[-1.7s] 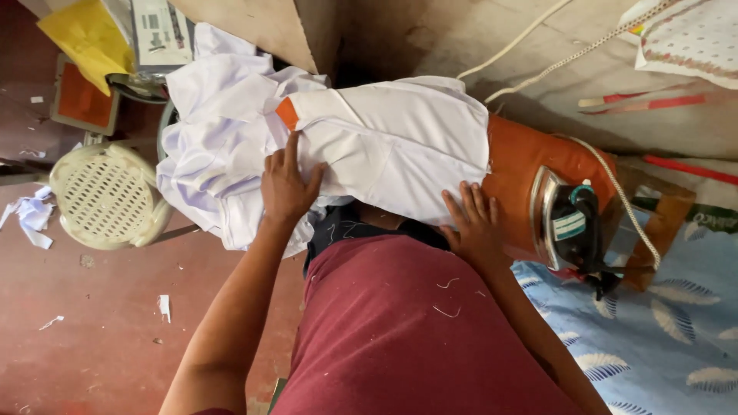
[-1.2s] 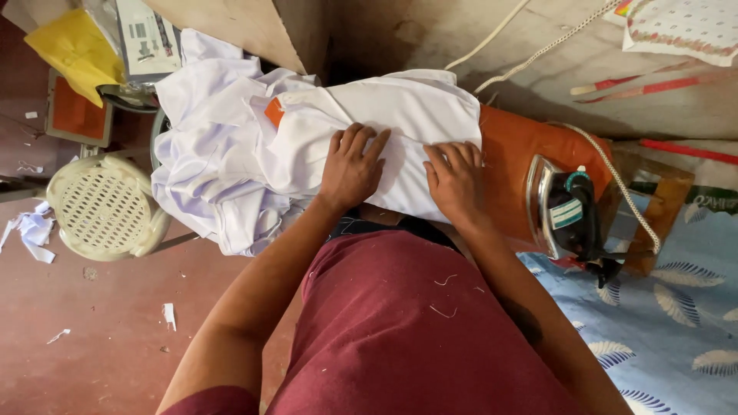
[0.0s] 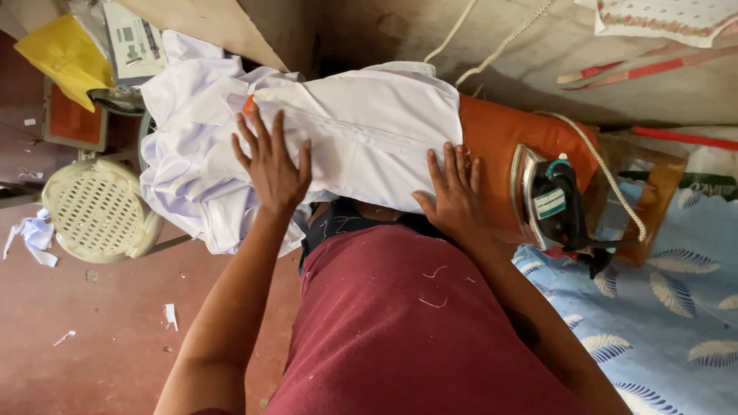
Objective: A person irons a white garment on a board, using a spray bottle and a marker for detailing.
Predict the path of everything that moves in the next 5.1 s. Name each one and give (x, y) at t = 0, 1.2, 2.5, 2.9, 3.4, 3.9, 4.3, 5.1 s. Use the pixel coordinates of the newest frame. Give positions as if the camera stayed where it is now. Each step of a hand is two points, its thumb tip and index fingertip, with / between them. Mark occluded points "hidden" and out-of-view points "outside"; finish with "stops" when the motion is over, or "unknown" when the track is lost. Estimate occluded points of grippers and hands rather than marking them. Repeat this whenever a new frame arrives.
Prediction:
red spray bottle with black nozzle: (577, 256) (577, 256) (522, 244) (452, 204) (387, 177) (352, 169) (404, 185) (598, 294)
left hand: (318, 144)/(297, 115) (463, 198)/(463, 160) (404, 183)/(403, 147) (375, 173)/(363, 137) (322, 149)/(301, 117) (273, 145)/(254, 122) (351, 168)/(344, 137) (390, 171)/(385, 145)
right hand: (413, 192)/(429, 151) (566, 279)/(587, 280) (513, 223)/(505, 209) (423, 170)/(435, 179) (349, 144)/(367, 154) (309, 139)/(329, 150) (370, 150)/(386, 160) (615, 274)/(618, 273)

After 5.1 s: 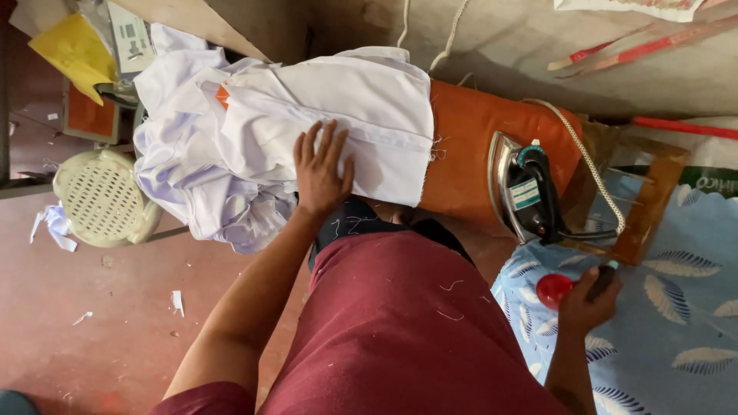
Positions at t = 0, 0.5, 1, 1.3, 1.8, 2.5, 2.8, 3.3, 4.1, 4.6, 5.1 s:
white garment: (334, 121) (344, 120) (335, 122) (337, 125) (335, 119) (320, 112) (307, 112) (308, 103) (317, 112) (335, 102) (346, 102)
black and teal clothes iron: (525, 190) (525, 190) (525, 190) (525, 190) (471, 179) (385, 134) (362, 125) (332, 112) (367, 135) (348, 126) (339, 132)
red spray bottle with black nozzle: (570, 288) (579, 270) (550, 245) stops
left hand: (352, 155)/(346, 129) (358, 124)/(350, 121) (419, 165)/(418, 143) (332, 136)/(322, 119) (240, 83)/(229, 92) (241, 81)/(226, 94) (243, 75)/(222, 92) (242, 80)/(208, 90) (240, 88)/(220, 92) (263, 93)/(250, 100) (273, 97)/(253, 94)
right hand: (595, 269)/(601, 269) (588, 261)/(604, 263) (556, 266)/(607, 258) (553, 217)/(574, 207) (466, 176)/(486, 173) (362, 144)/(395, 132) (339, 135)/(372, 125) (306, 122)/(341, 109) (343, 146)/(371, 132) (326, 139)/(350, 130) (310, 144)/(335, 130)

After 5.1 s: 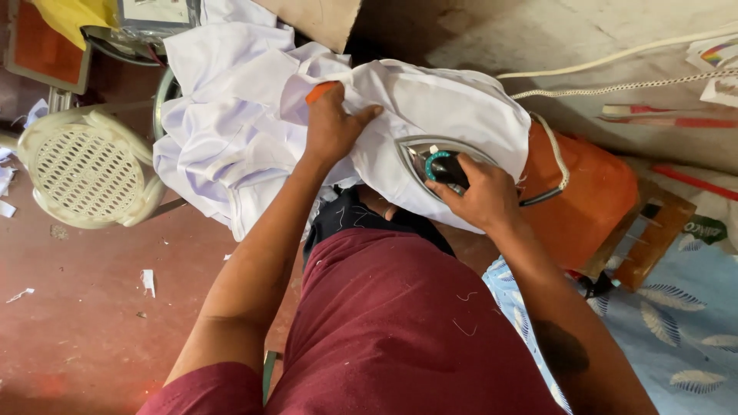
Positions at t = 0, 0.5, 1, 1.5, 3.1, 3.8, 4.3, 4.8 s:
white garment: (432, 124) (425, 119) (419, 112) (430, 129) (424, 184) stops
black and teal clothes iron: (450, 169) (434, 157) (403, 135) (356, 114) (504, 182) (478, 148) (457, 139) (523, 193)
cigarette: hidden hidden hidden hidden hidden hidden outside (383, 382)
left hand: (376, 116)/(350, 108) (367, 113)/(339, 113) (336, 106)/(320, 74) (310, 117)/(294, 88) unknown
right hand: (428, 182)/(456, 172) (417, 170)/(446, 157) (386, 147)/(408, 118) (343, 120)/(371, 103) (486, 178)/(505, 158) (454, 142)/(481, 119) (428, 131)/(445, 105) (505, 191)/(523, 172)

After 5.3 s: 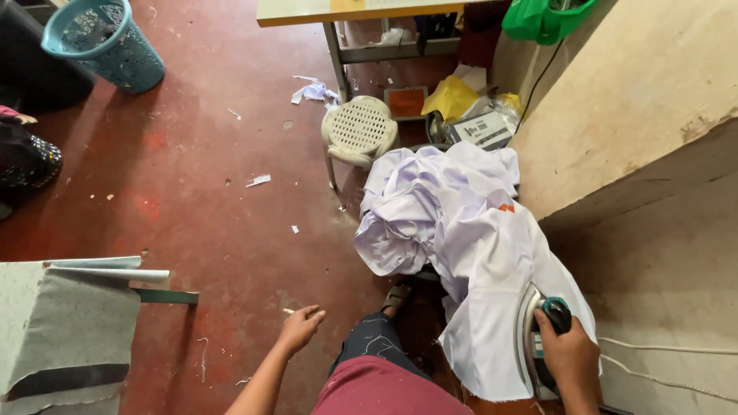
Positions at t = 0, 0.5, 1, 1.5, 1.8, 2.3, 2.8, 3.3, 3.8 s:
black and teal clothes iron: (547, 340) (540, 320) (538, 323) (540, 327) (540, 335) (543, 364) (546, 375) stops
cigarette: (291, 311) (270, 380) (302, 331) (287, 356) (300, 339) (298, 342) (306, 337) stops
left hand: (323, 314)/(317, 309) (309, 379)/(303, 382) (333, 340)/(327, 334) (319, 361)/(314, 361) (332, 345)/(325, 341) (329, 351)/(322, 348) (336, 347)/(330, 343) stops
right hand: (538, 310)/(555, 332) (535, 289)/(547, 304) (535, 289)/(545, 305) (534, 294)/(545, 313) (534, 303)/(546, 323) (538, 340)/(551, 352) (542, 360)/(557, 371) stops

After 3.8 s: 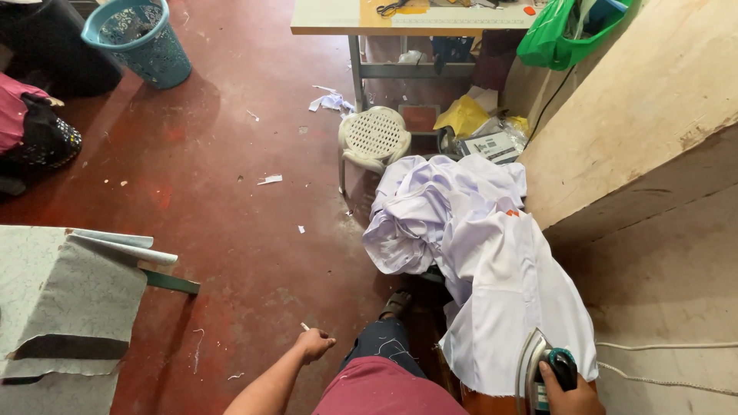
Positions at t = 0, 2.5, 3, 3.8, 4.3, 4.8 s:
black and teal clothes iron: (548, 375) hidden hidden outside (554, 373) (546, 315)

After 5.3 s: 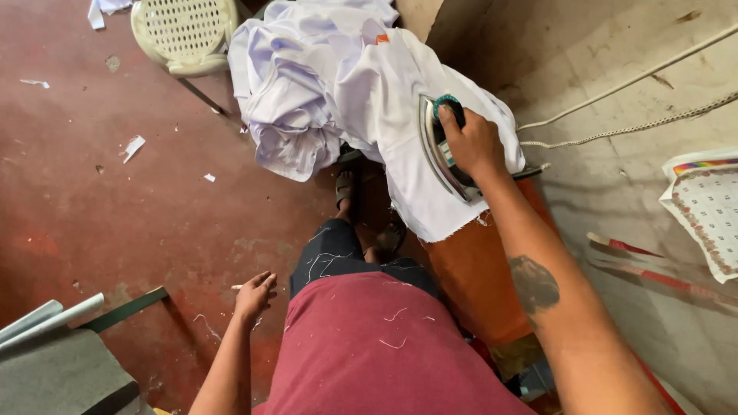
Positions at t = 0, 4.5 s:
cigarette: (239, 287) (248, 275)

